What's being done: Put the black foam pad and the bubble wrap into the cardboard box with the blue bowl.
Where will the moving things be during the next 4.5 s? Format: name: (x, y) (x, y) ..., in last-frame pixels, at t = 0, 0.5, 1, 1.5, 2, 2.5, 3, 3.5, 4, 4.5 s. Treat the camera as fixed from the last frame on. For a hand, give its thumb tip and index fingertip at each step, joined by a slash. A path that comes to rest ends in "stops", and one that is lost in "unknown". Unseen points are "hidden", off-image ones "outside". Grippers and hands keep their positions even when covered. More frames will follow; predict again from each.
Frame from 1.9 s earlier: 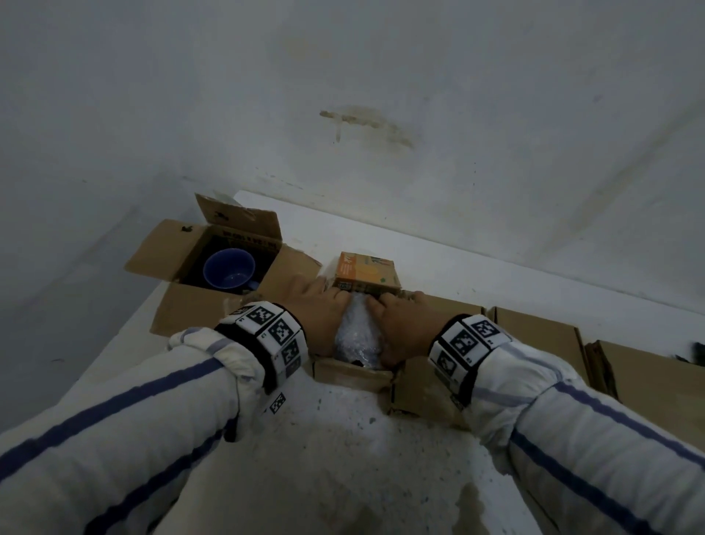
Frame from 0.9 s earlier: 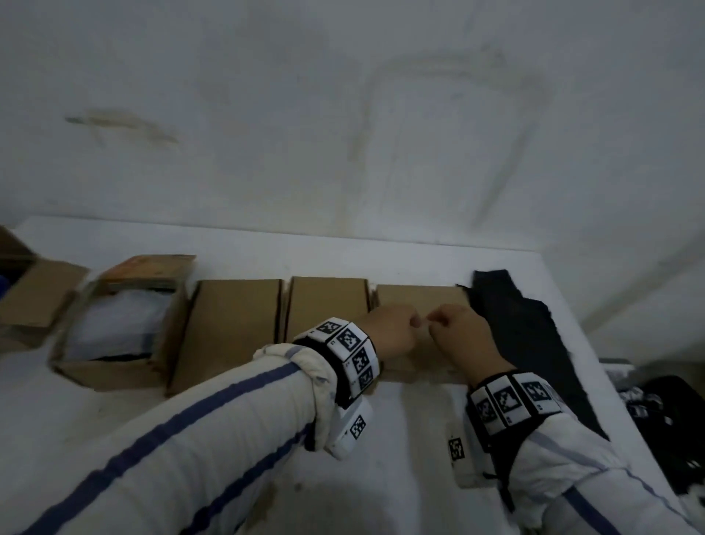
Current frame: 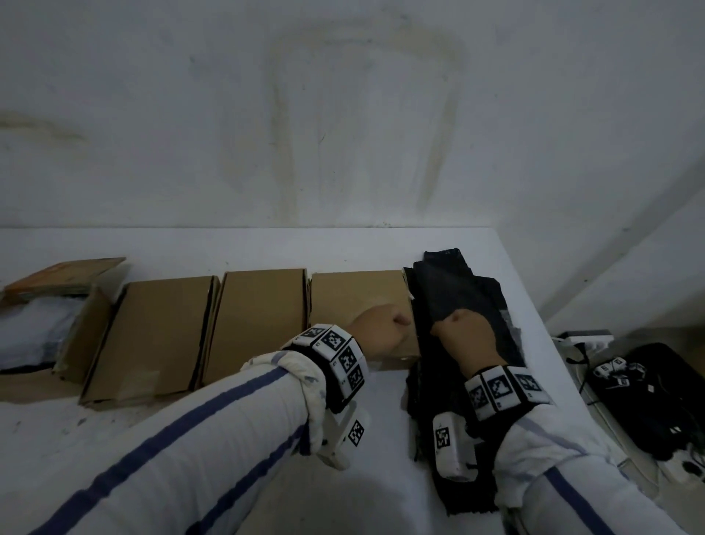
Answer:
black foam sheet: (460, 331) (368, 334) (172, 323) outside outside (20, 313) (25, 325) (36, 329) stops
left hand: (404, 325)/(409, 323) (352, 281)/(356, 290) (117, 282)/(105, 304) outside outside outside/(19, 289) (2, 346)/(42, 288) (14, 351)/(40, 300) (5, 350)/(25, 306) (10, 360)/(31, 297)
right hand: (429, 354)/(433, 347) (387, 295)/(390, 292) (217, 268)/(207, 256) (2, 226)/outside (17, 345)/(39, 334) (41, 359)/(47, 347) (29, 355)/(45, 330) (45, 341)/(65, 303) (39, 344)/(57, 315) (48, 356)/(50, 305)

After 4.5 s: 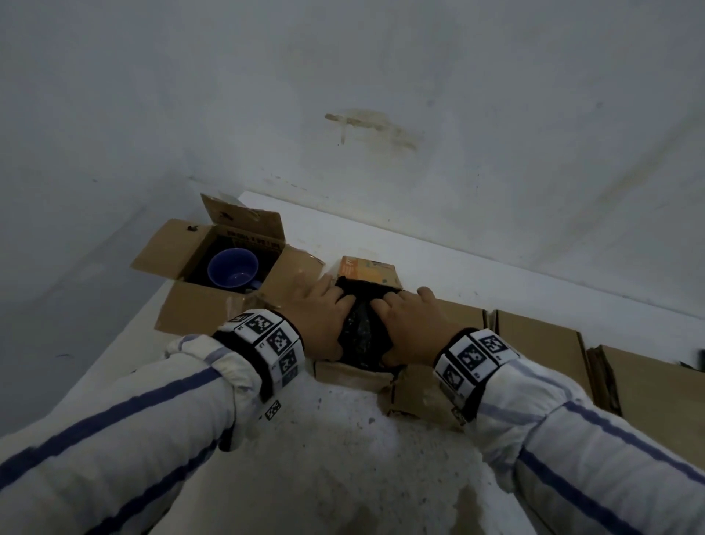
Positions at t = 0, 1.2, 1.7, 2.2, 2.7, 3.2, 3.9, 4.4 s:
small cardboard box with orange-printed lid: (357, 353) (357, 353) (357, 353) (357, 353) (357, 353) (357, 353) (363, 335) (364, 331)
left hand: (343, 348)/(355, 291) (345, 336)/(362, 286) (342, 345)/(361, 293) (342, 346)/(362, 290) (343, 346)/(363, 287) (341, 347)/(364, 285) (340, 346)/(362, 287) (339, 298)/(348, 287)
right hand: (377, 357)/(371, 303) (354, 348)/(364, 299) (369, 353)/(363, 302) (378, 355)/(376, 304) (376, 359)/(375, 297) (379, 340)/(376, 303) (388, 291)/(385, 272) (396, 281)/(395, 278)

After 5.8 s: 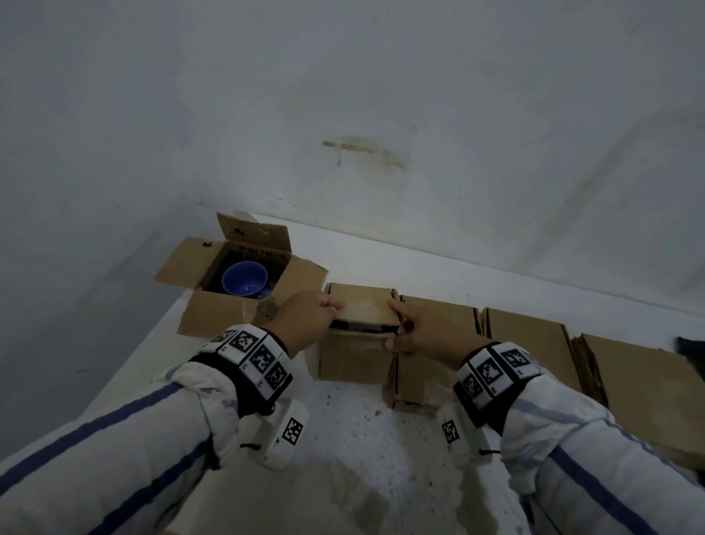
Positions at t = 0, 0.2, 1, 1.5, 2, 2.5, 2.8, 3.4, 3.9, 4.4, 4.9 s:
small cardboard box with orange-printed lid: (359, 331) (358, 323) (358, 313) (360, 311) (363, 308) (361, 310) (361, 310) (360, 315) (364, 325) (363, 331) (363, 331)
left hand: (331, 307)/(342, 303) (329, 312)/(343, 292) (335, 295)/(341, 277) (335, 287)/(339, 275) (361, 294)/(342, 279) (358, 295)/(339, 282) (356, 294)/(339, 283) (354, 335)/(351, 283) (356, 354)/(356, 311) (512, 319)/(507, 306) (682, 393)/(676, 379)
right hand: (384, 344)/(390, 298) (382, 325)/(389, 289) (368, 301)/(380, 306) (376, 306)/(378, 318) (377, 298)/(391, 286) (361, 297)/(378, 279) (367, 294)/(380, 282) (368, 335)/(380, 300) (380, 362)/(380, 334) (525, 319)/(523, 323) outside

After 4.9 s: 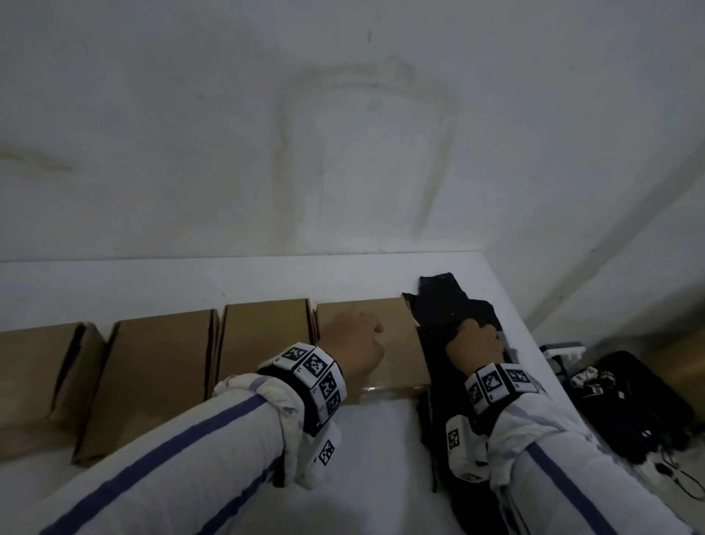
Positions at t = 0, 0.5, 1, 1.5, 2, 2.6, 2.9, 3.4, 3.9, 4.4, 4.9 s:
black foam piece: (457, 347) (458, 350) (416, 297) (282, 341) outside outside outside outside outside outside outside
left hand: (376, 340)/(379, 326) (379, 343)/(379, 334) (434, 329)/(431, 327) (281, 303)/(284, 294) outside outside outside outside outside outside outside
right hand: (459, 341)/(463, 333) (454, 345)/(447, 348) (416, 300)/(410, 287) (305, 328)/(281, 300) outside outside outside outside outside outside outside

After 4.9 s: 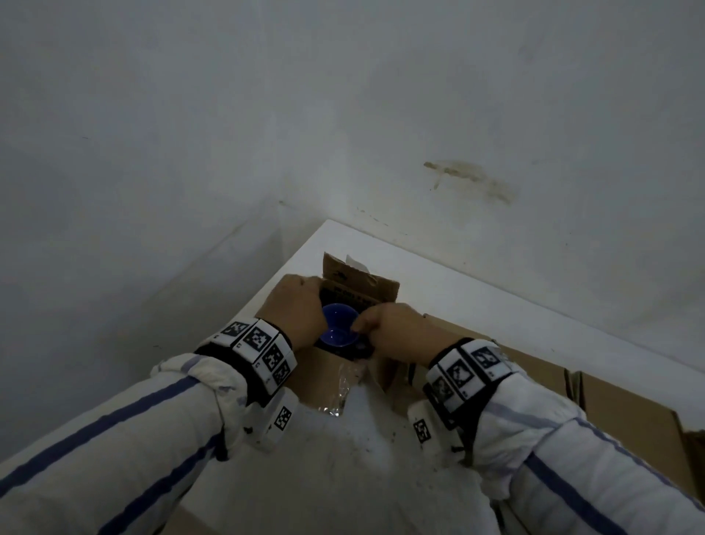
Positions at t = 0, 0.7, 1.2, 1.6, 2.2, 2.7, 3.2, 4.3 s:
black foam piece: hidden outside outside outside outside (512, 353) (346, 300) (379, 323)
left hand: (319, 315)/(318, 288) outside outside outside outside (512, 353)/(499, 328) (324, 308)/(336, 285) (362, 312)/(359, 299)
right hand: (369, 333)/(350, 327) outside outside outside outside (512, 364)/(513, 352) (368, 304)/(359, 291) (424, 325)/(407, 308)

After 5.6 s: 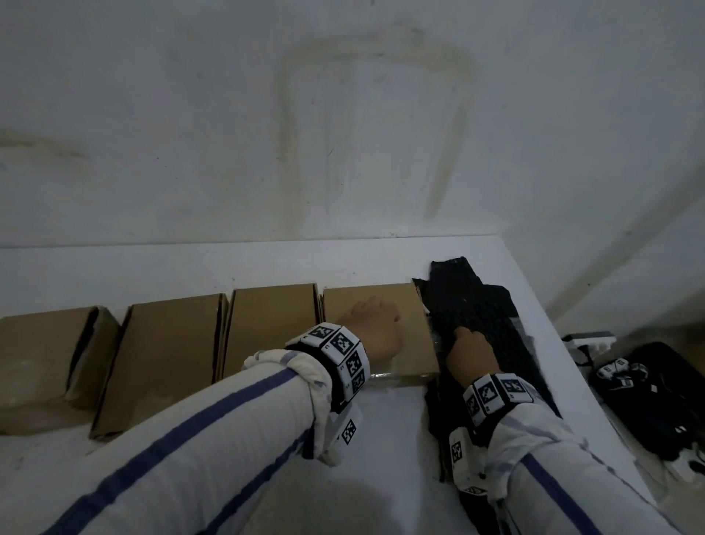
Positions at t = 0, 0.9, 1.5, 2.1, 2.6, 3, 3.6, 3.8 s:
black bubble-textured sheet: (479, 342) (403, 380) (183, 353) outside outside outside outside outside
left hand: (391, 335)/(399, 317) (415, 345)/(415, 319) (176, 265)/(144, 227) outside outside outside outside outside
right hand: (460, 351)/(457, 345) (408, 284)/(409, 299) (241, 297)/(236, 294) outside outside outside outside outside

